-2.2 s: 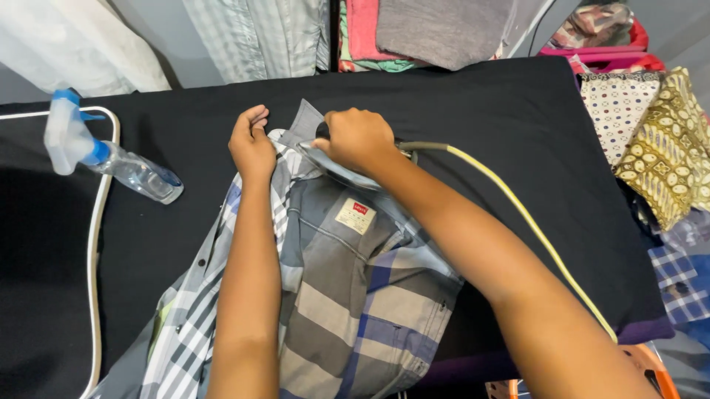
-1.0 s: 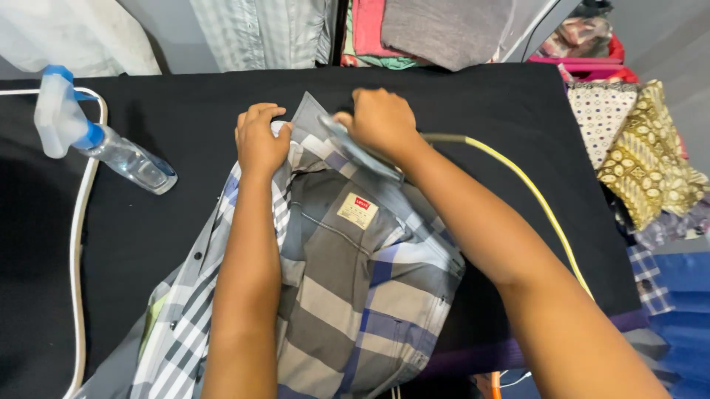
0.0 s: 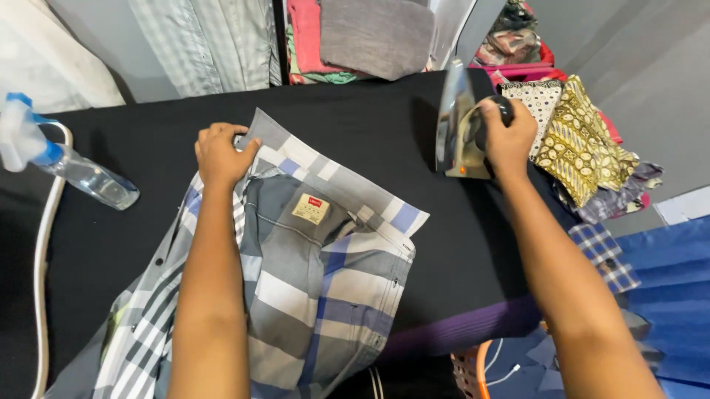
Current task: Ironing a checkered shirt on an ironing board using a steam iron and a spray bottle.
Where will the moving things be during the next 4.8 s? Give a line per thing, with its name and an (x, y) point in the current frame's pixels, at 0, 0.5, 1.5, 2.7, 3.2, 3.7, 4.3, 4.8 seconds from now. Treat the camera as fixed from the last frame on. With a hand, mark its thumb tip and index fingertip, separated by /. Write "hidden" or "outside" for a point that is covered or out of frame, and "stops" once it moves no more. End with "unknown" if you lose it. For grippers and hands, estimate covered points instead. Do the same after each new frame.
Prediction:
grey, white and blue checkered shirt: (272, 277) (274, 278) (266, 284) outside (170, 300) (256, 293) (263, 294) (268, 285)
steam iron with black handle: (466, 127) (482, 138) (496, 141) stops
left hand: (257, 142)/(248, 134) (258, 141)/(245, 128) (224, 150)/(218, 146) unknown
right hand: (479, 104)/(492, 118) (507, 141)/(501, 147) (401, 219)/(409, 210) outside (234, 8)/outside (387, 176)/(390, 165) (381, 326)/(401, 321) (382, 334)/(396, 321)

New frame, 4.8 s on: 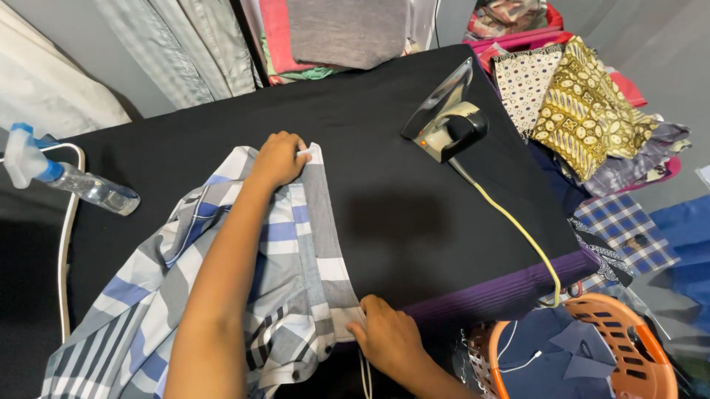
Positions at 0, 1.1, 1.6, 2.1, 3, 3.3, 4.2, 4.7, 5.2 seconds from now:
grey, white and blue checkered shirt: (238, 283) (283, 256) (287, 262) (276, 263) (268, 267) (266, 270) (272, 278) stops
steam iron with black handle: (447, 119) (447, 119) (447, 119) (447, 119) (422, 123) (396, 124) (366, 248) (394, 257) (392, 251)
left hand: (306, 157)/(300, 150) (307, 124)/(294, 125) (328, 128)/(315, 115) (372, 209)/(346, 165) (332, 199)/(312, 167) (325, 196)/(311, 166) (305, 187)/(301, 168) (313, 190)/(298, 169) (314, 190)/(296, 169)
right hand: (354, 325)/(368, 311) (432, 251)/(436, 241) (407, 250)/(415, 227) (379, 297)/(391, 248) (446, 129)/(468, 114) (429, 103)/(434, 111) (366, 229)/(383, 217) (396, 265)/(411, 250) (396, 261)/(415, 246)

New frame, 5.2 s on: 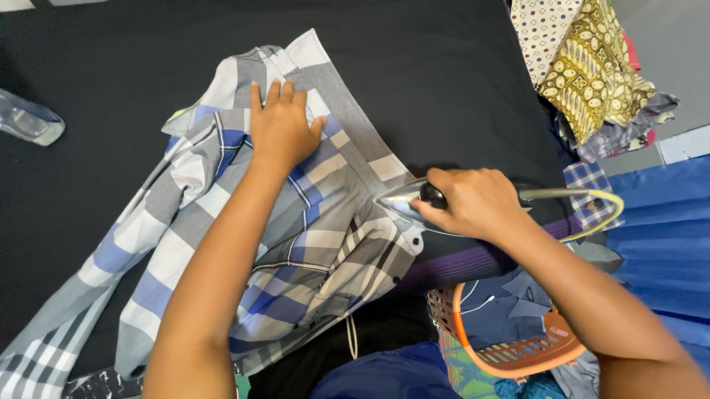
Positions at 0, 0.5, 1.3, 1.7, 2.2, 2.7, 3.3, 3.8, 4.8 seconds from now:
grey, white and blue checkered shirt: (268, 216) (266, 213) (283, 218) (287, 215) (291, 214) (288, 214) (285, 207) stops
steam iron with black handle: (435, 204) (418, 191) (382, 148) (360, 122) (339, 86) (322, 69) (346, 73) (358, 75) (353, 83)
left hand: (322, 122)/(300, 93) (315, 100)/(288, 63) (284, 83)/(295, 68) (274, 73)/(270, 47) (275, 66)/(254, 50) (266, 59)/(253, 58) stops
right hand: (420, 212)/(439, 198) (400, 187)/(424, 177) (360, 130)/(382, 124) (337, 97)/(364, 92) (313, 57)/(340, 49) (298, 34)/(324, 29) (323, 35)/(347, 34) (331, 32)/(355, 31) (329, 44)/(353, 40)

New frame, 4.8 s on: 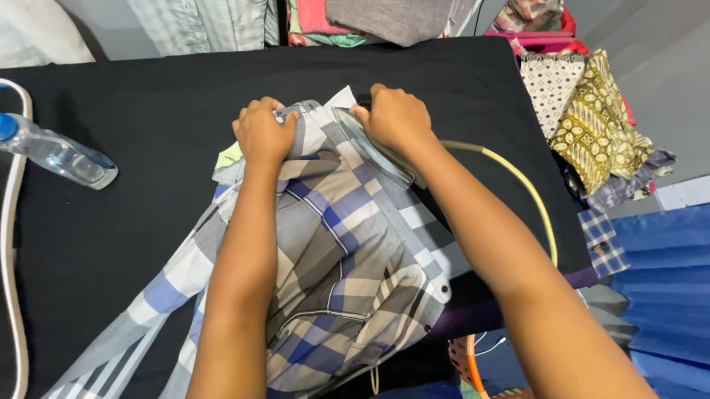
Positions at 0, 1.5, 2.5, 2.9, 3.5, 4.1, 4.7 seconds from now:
steam iron with black handle: (377, 144) (360, 138) (454, 248) (478, 257) (466, 251) (431, 221) (382, 154)
right hand: (358, 110)/(378, 106) (335, 106)/(357, 102) (430, 245)/(459, 237) (466, 273)/(485, 259) (453, 254)/(476, 245) (409, 201)/(435, 195) (363, 121)/(389, 117)

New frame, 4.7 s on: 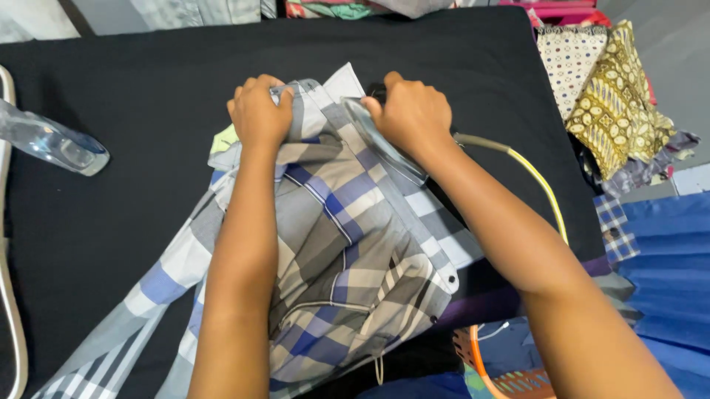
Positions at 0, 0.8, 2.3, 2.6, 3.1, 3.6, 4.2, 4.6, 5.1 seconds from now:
grey, white and blue checkered shirt: (305, 242) (302, 241) (293, 245) (291, 246) (291, 253) (289, 251) (293, 250) (301, 257) (298, 256)
steam iron with black handle: (388, 135) (394, 110) (539, 135) stops
left hand: (288, 93)/(279, 91) (288, 90)/(281, 88) (384, 165)/(391, 158) (373, 162)/(376, 153) (335, 139)/(330, 122) (320, 122)/(321, 102) (314, 110)/(323, 110) (379, 164)/(383, 135) (417, 233)/(400, 179)
right hand: (368, 99)/(396, 95) (377, 75)/(401, 69) (449, 231)/(463, 205) (444, 241)/(447, 227) (439, 257)/(436, 249) (433, 267)/(430, 262) (427, 275)/(423, 270) (425, 293)/(423, 272) (453, 294)/(451, 268)

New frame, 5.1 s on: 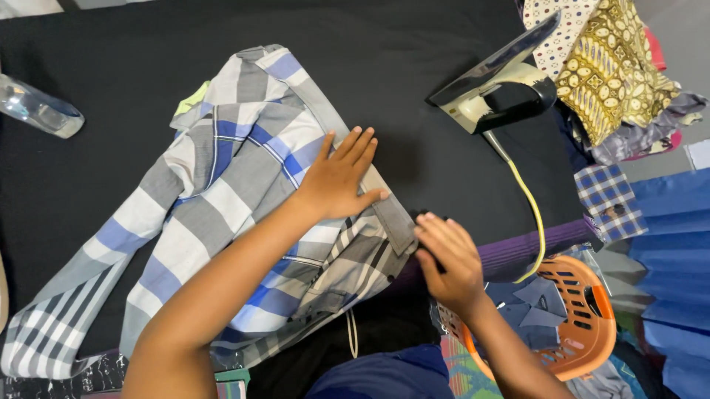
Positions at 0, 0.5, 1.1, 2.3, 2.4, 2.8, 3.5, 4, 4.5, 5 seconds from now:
steam iron with black handle: (497, 84) (497, 84) (497, 84) (497, 84) (497, 84) (497, 84) (433, 114) (385, 177) (384, 172) (381, 186)
left hand: (386, 195)/(372, 142) (383, 189)/(352, 118) (339, 120)/(290, 79) (319, 87)/(292, 52) (314, 83)/(289, 51) (311, 78)/(287, 47) (303, 79)/(290, 49) stops
right hand: (411, 251)/(411, 226) (376, 256)/(389, 204) (373, 264)/(387, 211) (397, 281)/(393, 235) (399, 283)/(394, 235) (528, 164)/(559, 141) (451, 93)/(462, 89) (376, 136)/(405, 142) (370, 127)/(399, 132) (370, 149)/(401, 156)

